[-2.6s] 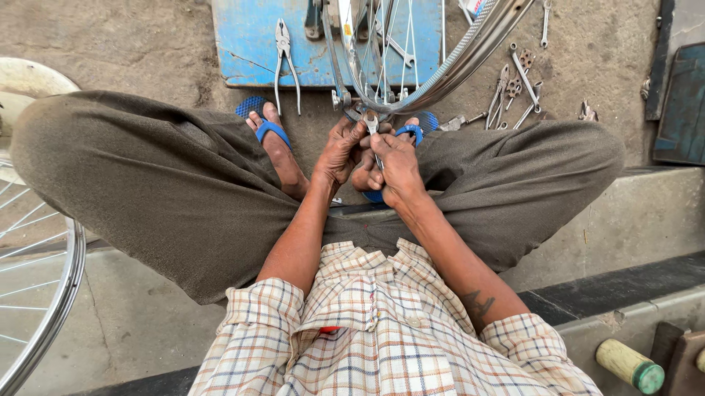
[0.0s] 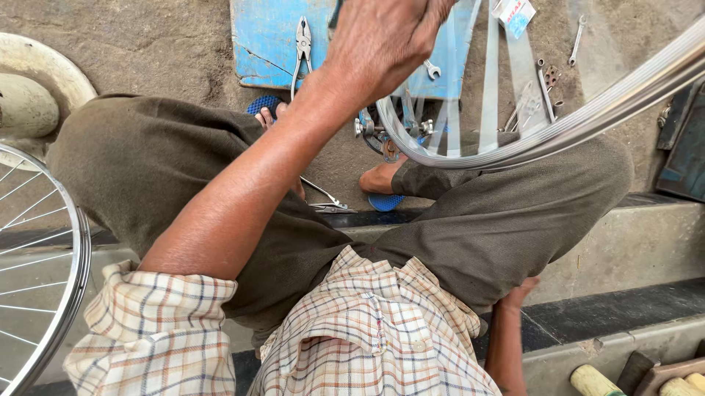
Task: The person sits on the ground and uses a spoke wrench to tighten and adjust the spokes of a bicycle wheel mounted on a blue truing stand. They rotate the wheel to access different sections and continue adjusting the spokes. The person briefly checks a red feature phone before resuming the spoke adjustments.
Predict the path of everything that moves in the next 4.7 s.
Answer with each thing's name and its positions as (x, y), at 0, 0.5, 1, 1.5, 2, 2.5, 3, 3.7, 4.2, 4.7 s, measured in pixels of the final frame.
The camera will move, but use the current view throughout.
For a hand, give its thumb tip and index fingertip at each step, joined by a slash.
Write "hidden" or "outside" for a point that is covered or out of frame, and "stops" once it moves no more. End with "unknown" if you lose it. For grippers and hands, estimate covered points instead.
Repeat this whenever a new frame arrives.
chrome spoked bicycle wheel with yellow rim sticker: (518, 72) (522, 45) (523, 25) (548, 21) (565, 5) outside outside outside (593, 18) (555, 35)
ring-shaped metal spoke wrench: hidden (681, 157) (484, 137) (487, 137) hidden hidden hidden hidden (490, 148) hidden
left hand: outside outside (384, 76)/(359, 88) (383, 70)/(357, 82) (358, 74)/(347, 92) (292, 70)/(314, 82) (295, 135)/(300, 128) (352, 61)/(357, 57) outside outside
right hand: (500, 244)/(501, 233) outside/(701, 146) (492, 123)/(493, 107) (489, 108)/(489, 95) (510, 109)/(502, 107) (485, 121)/(481, 106) (474, 120)/(466, 109) (470, 121)/(461, 110) (465, 133)/(470, 120) (438, 158)/(441, 125)

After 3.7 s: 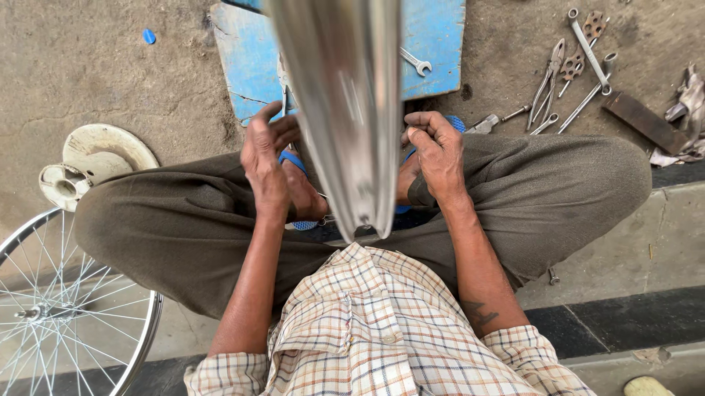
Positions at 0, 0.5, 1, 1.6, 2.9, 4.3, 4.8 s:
chrome spoked bicycle wheel with yellow rim sticker: (344, 105) (442, 82) (451, 87) (465, 79) (465, 67) (491, 51) (484, 54)
ring-shaped metal spoke wrench: hidden (422, 166) hidden hidden hidden (350, 124) (353, 118)
left hand: (254, 126)/(277, 106) (267, 56)/(294, 40) (259, 51)/(294, 39) (302, 53)/(315, 54) (323, 73)/(333, 57) (369, 83)/(362, 59) (345, 70)/(338, 85)
right hand: (416, 131)/(409, 119) (396, 153)/(399, 140) (369, 185)/(362, 155) (357, 187)/(352, 156) (386, 204)/(388, 181) (358, 123)/(359, 107) (365, 115)/(363, 100)

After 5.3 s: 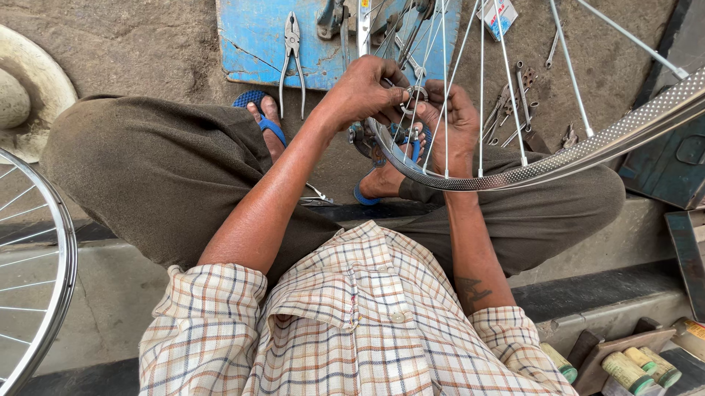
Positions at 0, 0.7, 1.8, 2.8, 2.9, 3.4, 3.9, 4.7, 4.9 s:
chrome spoked bicycle wheel with yellow rim sticker: (501, 86) (494, 86) (501, 74) (500, 77) (500, 77) (503, 72) (500, 63) outside outside
ring-shaped metal spoke wrench: (413, 101) (397, 125) (399, 131) (396, 135) (398, 127) (400, 134) (401, 140) (400, 147) (397, 142)
left hand: (403, 93)/(405, 86) (393, 111)/(397, 109) (403, 129)/(405, 116) (412, 125)/(396, 112) (414, 117)/(405, 102) (405, 135)/(404, 121) (413, 123)/(397, 115) (401, 145)/(389, 130) (395, 139)/(377, 125)
right hand: (417, 104)/(426, 84) (395, 125)/(402, 111) (412, 127)/(396, 119) (411, 135)/(405, 125) (418, 126)/(403, 117) (416, 138)/(409, 120) (419, 126)/(405, 124) (415, 155)/(408, 124) (407, 149)/(405, 118)

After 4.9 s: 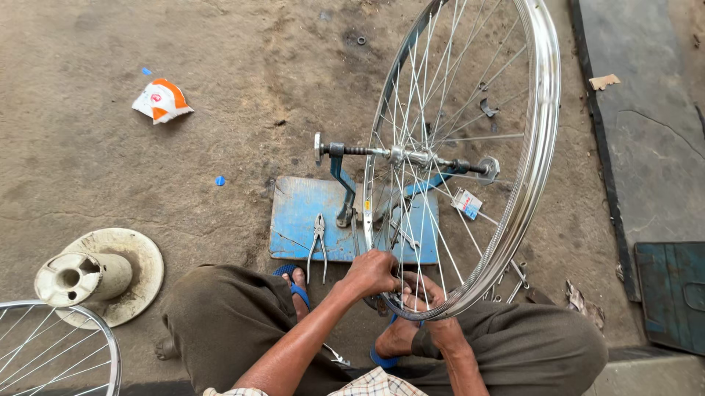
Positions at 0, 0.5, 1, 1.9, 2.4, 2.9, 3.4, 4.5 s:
chrome spoked bicycle wheel with yellow rim sticker: (454, 160) (456, 210) (458, 223) (464, 243) (460, 243) (460, 220) (462, 190) (459, 214)
ring-shaped metal spoke wrench: (402, 289) (392, 273) (394, 275) (421, 265) (404, 270) (396, 274) (400, 280) (395, 283)
left hand: (401, 288)/(387, 277) (395, 269)/(386, 258) (395, 265)/(381, 263) (410, 256)/(396, 234) (416, 261)/(398, 236) (396, 278)/(399, 266) (407, 271)/(390, 266) (405, 274)/(399, 274)
right hand: (407, 293)/(404, 270) (393, 279)/(397, 261) (394, 274)/(394, 258) (425, 269)/(428, 258) (395, 277)/(399, 264) (392, 281)/(399, 270) (405, 282)/(402, 273) (408, 279)/(403, 275)

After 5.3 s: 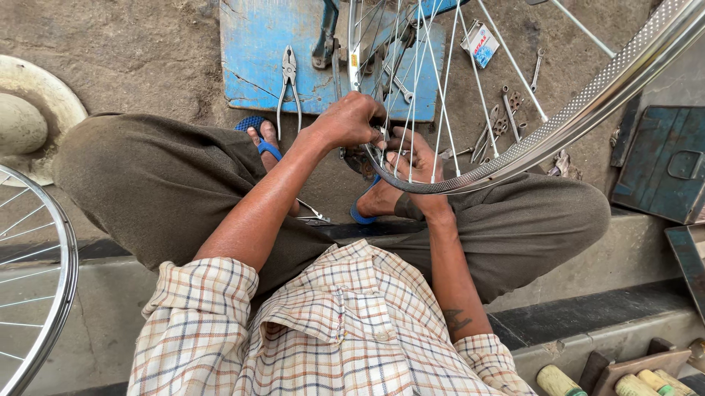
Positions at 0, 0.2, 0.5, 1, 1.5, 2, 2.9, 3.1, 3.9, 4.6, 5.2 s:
chrome spoked bicycle wheel with yellow rim sticker: (485, 77) (484, 79) (483, 78) (482, 81) (476, 88) (477, 96) (481, 103) (475, 103) (474, 99) (467, 96) (474, 90)
ring-shaped metal spoke wrench: (381, 140) (384, 144) (383, 144) (380, 137) (373, 132) (408, 106) (425, 116) (428, 115) (423, 119) (425, 120) (493, 133)
left hand: (380, 145)/(383, 124) (377, 142)/(370, 129) (376, 139)/(366, 128) (380, 123)/(377, 119) (376, 71)/(370, 63) (393, 103)/(374, 57) (377, 65)/(368, 20) (382, 100)/(368, 65) (364, 57)/(344, 48) (365, 40)/(355, 35) (388, 27)/(383, 4)
right hand: (388, 155)/(394, 129) (387, 150)/(387, 130) (382, 154)/(382, 127) (378, 142)/(379, 127) (378, 139)/(382, 131) (419, 113)/(420, 100) (434, 124)/(437, 112) (438, 117)/(440, 107) (433, 121)/(438, 109) (438, 125)/(439, 114) (509, 139)/(514, 126)

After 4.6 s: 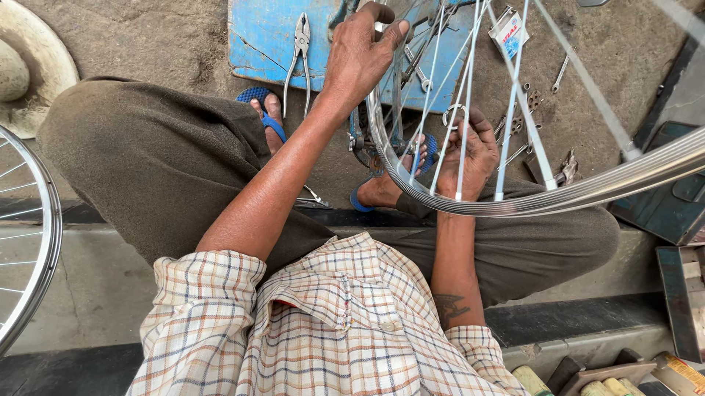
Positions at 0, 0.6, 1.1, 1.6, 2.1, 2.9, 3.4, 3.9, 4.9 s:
chrome spoked bicycle wheel with yellow rim sticker: (507, 99) (524, 98) (612, 96) (331, 52) stops
ring-shaped metal spoke wrench: (455, 117) (527, 141) (496, 145) (469, 148) hidden hidden hidden hidden hidden
left hand: (406, 22)/(395, 14) (445, 15)/outside (557, 148)/(582, 76) (297, 121)/(290, 108) (306, 142)/(301, 133) (365, 151)/(353, 138) (372, 160)/(362, 141) (348, 154)/(340, 148) (386, 158)/(366, 128)
right hand: (468, 124)/(471, 113) (543, 150)/(550, 137) (508, 141)/(507, 130) (486, 130)/(476, 134) (423, 134)/(418, 127) (412, 131)/(399, 130) (420, 127)/(406, 123) (422, 127)/(410, 119) (401, 132)/(395, 130)

